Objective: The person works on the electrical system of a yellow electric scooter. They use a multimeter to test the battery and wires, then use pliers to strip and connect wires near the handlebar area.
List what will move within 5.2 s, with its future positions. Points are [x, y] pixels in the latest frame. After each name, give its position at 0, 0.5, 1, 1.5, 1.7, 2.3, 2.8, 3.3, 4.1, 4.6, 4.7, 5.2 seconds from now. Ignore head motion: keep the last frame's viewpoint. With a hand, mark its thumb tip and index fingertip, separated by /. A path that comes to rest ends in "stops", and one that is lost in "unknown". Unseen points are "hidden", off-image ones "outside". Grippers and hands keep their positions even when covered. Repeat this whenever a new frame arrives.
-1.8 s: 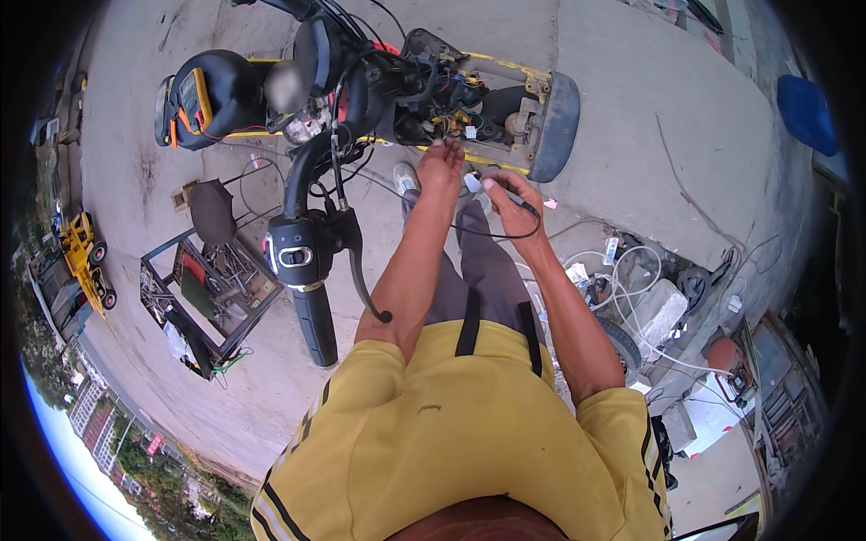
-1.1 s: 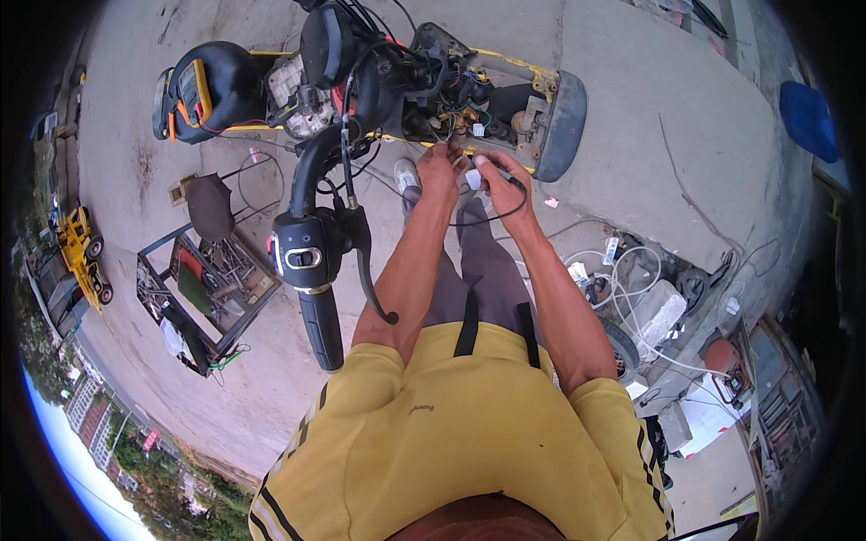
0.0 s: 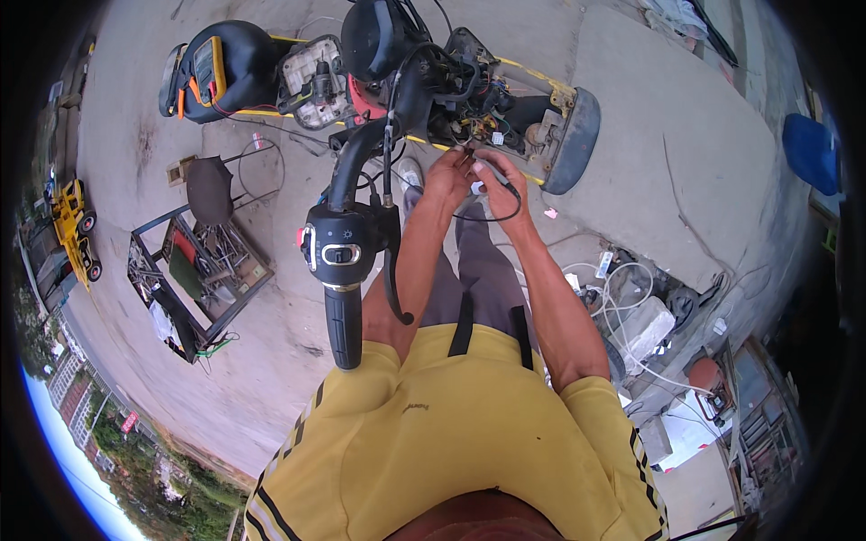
orange-handled pliers: [187, 92] [187, 92] [187, 92] [187, 92] [187, 92] [203, 88] [161, 132] [414, 290] [541, 227] [500, 169] [499, 166] [492, 165]
black multimeter probe: [494, 172] [481, 180] [386, 223] [197, 162] [178, 118] [182, 83] [182, 83] hidden hidden hidden hidden hidden
left hand: [456, 147]/[465, 145] [461, 157]/[471, 153] [398, 215]/[405, 205] [222, 152]/[222, 147] [202, 108]/[200, 107] [204, 94]/[191, 96] [166, 138]/[166, 138] [401, 256]/[404, 256] [461, 163]/[458, 160] [466, 145]/[461, 141] [464, 144]/[459, 141] [457, 144]/[454, 141]
right hand: [477, 163]/[476, 154] [482, 185]/[482, 167] [427, 228]/[423, 210] [497, 245]/[508, 221] [513, 291]/[527, 278] [454, 329]/[471, 316] [452, 284]/[468, 272] [419, 254]/[410, 255] [526, 226]/[527, 223] [494, 184]/[496, 186] [492, 182]/[494, 186] [483, 178]/[489, 190]

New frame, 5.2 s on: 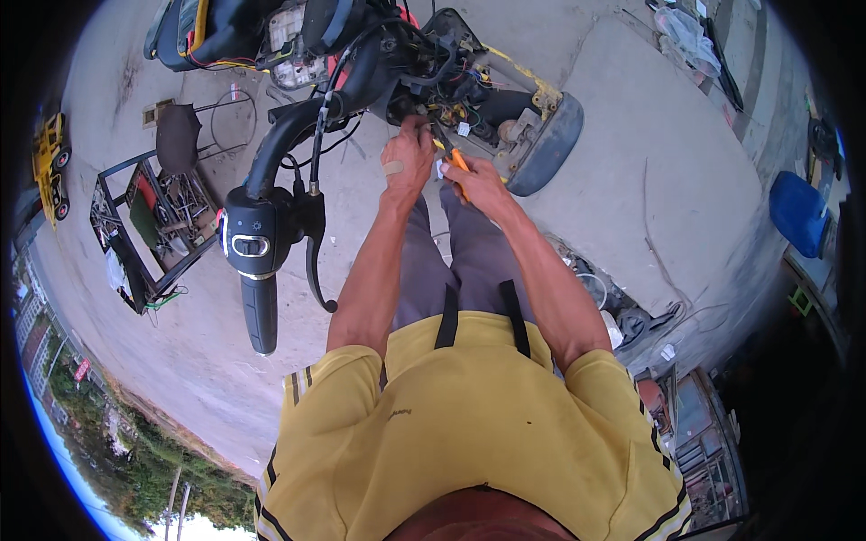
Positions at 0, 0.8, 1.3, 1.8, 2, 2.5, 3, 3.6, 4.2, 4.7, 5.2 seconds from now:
left hand: [425, 127]/[423, 124] [426, 128]/[426, 126] [428, 130]/[428, 130] [429, 131]/[429, 132] [428, 131]/[427, 132] [428, 130]/[428, 131] [426, 147]/[426, 136] [424, 132]/[421, 129] [424, 132]/[421, 130] [427, 142]/[427, 138] [430, 135]/[428, 128]
right hand: [444, 167]/[449, 180] [451, 174]/[460, 161] [441, 171]/[443, 173] [457, 170]/[465, 160] [455, 173]/[464, 163] [438, 172]/[442, 169] [448, 167]/[460, 165] [446, 167]/[450, 172] [459, 173]/[463, 174] [468, 176]/[471, 165] [471, 170]/[475, 161]

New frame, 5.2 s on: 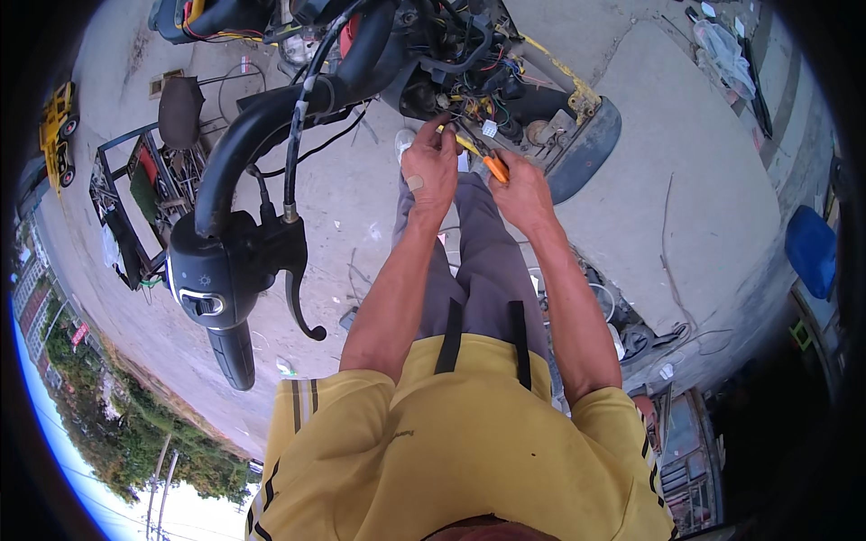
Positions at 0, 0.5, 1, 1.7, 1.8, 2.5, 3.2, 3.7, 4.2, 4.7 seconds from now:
orange-handled pliers: [490, 161] [487, 162] [484, 160] [476, 156] [475, 156] [469, 158] stops
right hand: [493, 173]/[497, 163] [493, 179]/[496, 152] [487, 173]/[487, 147] [467, 174]/[465, 170] [468, 174]/[467, 172] [468, 173]/[479, 145] [465, 175]/[477, 152] [469, 173]/[477, 162] [459, 171]/[466, 165] [458, 173]/[468, 162]

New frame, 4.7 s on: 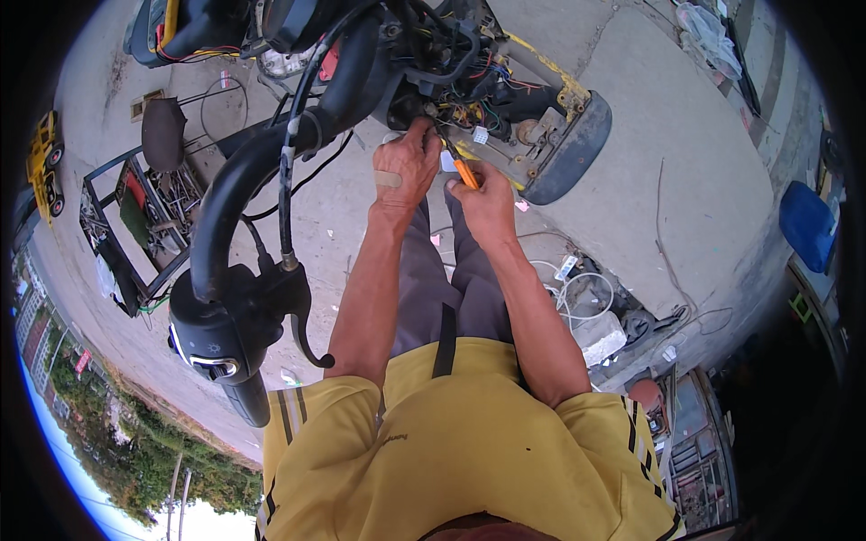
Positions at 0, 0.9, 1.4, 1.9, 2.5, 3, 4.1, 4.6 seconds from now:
orange-handled pliers: [461, 166] [467, 178] [455, 200] [477, 171] [457, 140] [394, 239] [151, 36] [140, 37]
left hand: [433, 133]/[429, 130] [429, 141]/[428, 131] [424, 197]/[424, 191] [435, 130]/[429, 125] [434, 137]/[433, 129] [393, 232]/[405, 224] [156, 22]/[156, 20] [180, 22]/[175, 25]
right hand: [450, 180]/[459, 168] [459, 194]/[471, 191] [443, 209]/[453, 193] [467, 177]/[475, 160] [446, 138]/[464, 121] [396, 278]/[404, 212] [444, 319]/[457, 311] [440, 301]/[454, 291]

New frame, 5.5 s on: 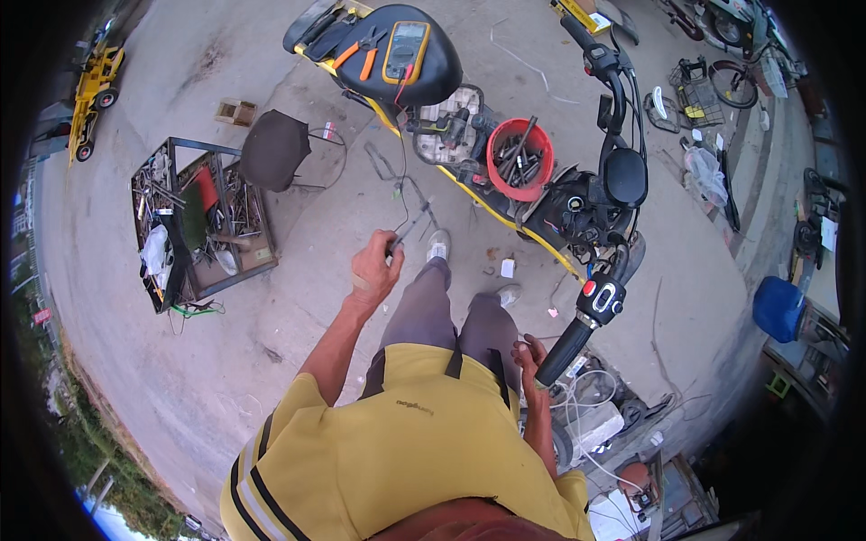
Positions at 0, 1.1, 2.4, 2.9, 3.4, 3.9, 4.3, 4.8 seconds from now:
black multimeter probe: [396, 242] [576, 261] [567, 253] stops
left hand: [401, 246]/[393, 239] [562, 251]/[557, 242] [555, 245]/[554, 242] [556, 245]/[555, 242] [569, 255]/[567, 250] [576, 248]/[574, 242] [571, 252]/[570, 246] [550, 262]/[549, 255]
right hand: [522, 346]/[525, 337] [574, 265]/[571, 253] [565, 255]/[560, 245] [568, 256]/[565, 245] [566, 256]/[561, 244] [570, 260]/[565, 252] [570, 260]/[570, 260] [568, 257]/[564, 250]

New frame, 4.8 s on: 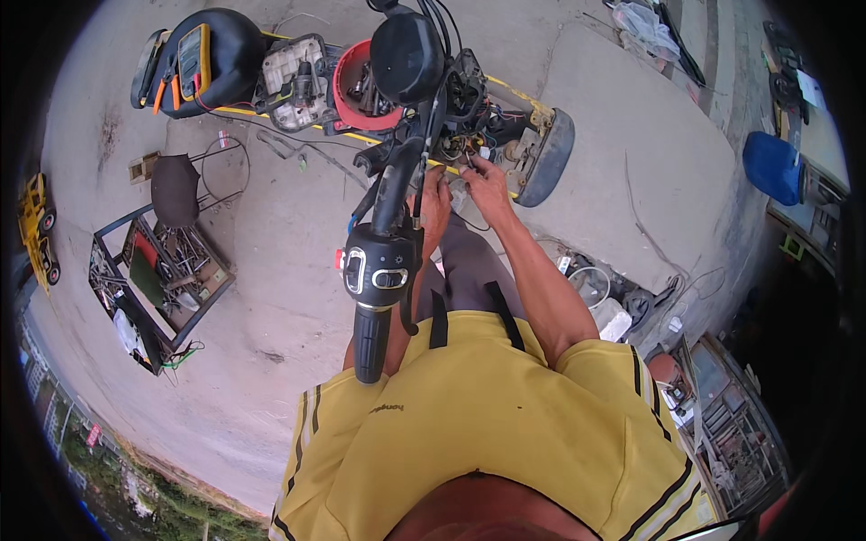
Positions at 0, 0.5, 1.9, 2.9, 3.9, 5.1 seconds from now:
left hand: [441, 185]/[438, 177] [438, 173]/[437, 162] [443, 162]/[443, 159] stops

